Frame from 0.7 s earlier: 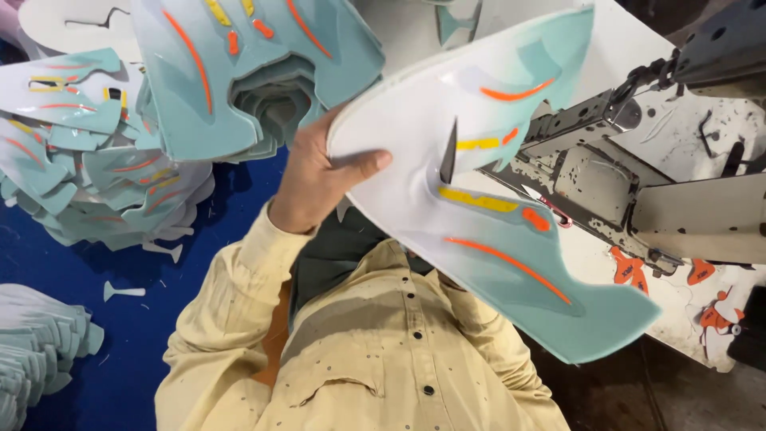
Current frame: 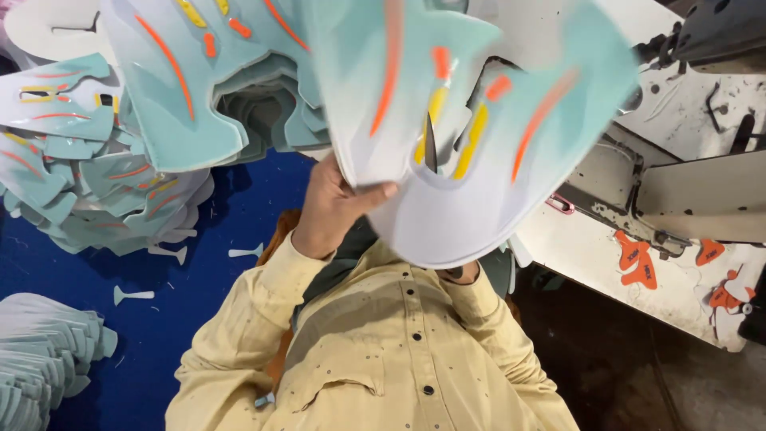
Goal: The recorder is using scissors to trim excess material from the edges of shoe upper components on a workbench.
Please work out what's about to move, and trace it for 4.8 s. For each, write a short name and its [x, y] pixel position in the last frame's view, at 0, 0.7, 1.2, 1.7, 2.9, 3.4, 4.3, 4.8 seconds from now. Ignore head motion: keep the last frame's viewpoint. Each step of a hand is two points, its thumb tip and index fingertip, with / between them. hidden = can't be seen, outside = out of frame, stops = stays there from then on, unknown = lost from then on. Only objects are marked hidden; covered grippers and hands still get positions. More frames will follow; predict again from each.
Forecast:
teal and white shoe upper: [452, 132] [422, 129] [434, 160] [434, 175] [401, 173] [51, 109] stops
teal and white shoe upper: [218, 50] [218, 50] [218, 50] [218, 50] [218, 50] [227, 47] [361, 79] [397, 95]
black scissors: [431, 156] [431, 150] [443, 182] [443, 188] [418, 172] [423, 200] [423, 188] [442, 179]
left hand: [394, 189]/[388, 149] [379, 152]/[376, 129] [400, 177]/[405, 164] [400, 189]/[407, 179] [334, 170]/[330, 132] [206, 91]/[121, 77] [322, 158]/[306, 122] [368, 170]/[362, 145]
right hand: [418, 237]/[420, 217] [438, 236]/[438, 221] [447, 244]/[448, 231] [451, 246]/[450, 234] [427, 218]/[426, 209] [411, 231]/[415, 239] [411, 256]/[407, 239] [418, 231]/[410, 218]

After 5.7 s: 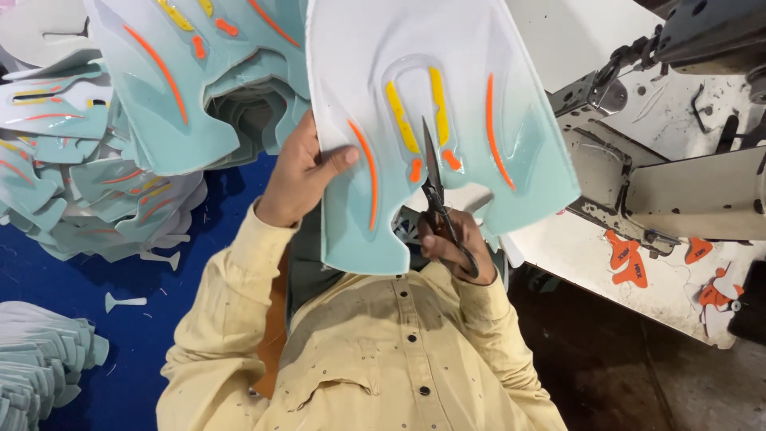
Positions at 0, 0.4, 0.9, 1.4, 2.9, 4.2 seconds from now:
teal and white shoe upper: [421, 120] [433, 129] [430, 135] [428, 150] [423, 164] [458, 144]
black scissors: [436, 198] [438, 201] [433, 198] [432, 200] [427, 184] [427, 162]
left hand: [356, 153]/[347, 106] [363, 157]/[356, 104] [362, 162]/[363, 113] [373, 146]/[372, 98] [357, 140]/[357, 107] [365, 175]/[358, 134]
right hand: [427, 239]/[430, 238] [424, 242]/[427, 244] [419, 241]/[425, 245] [417, 241]/[410, 235] [416, 229]/[412, 227] [426, 238]/[424, 228]

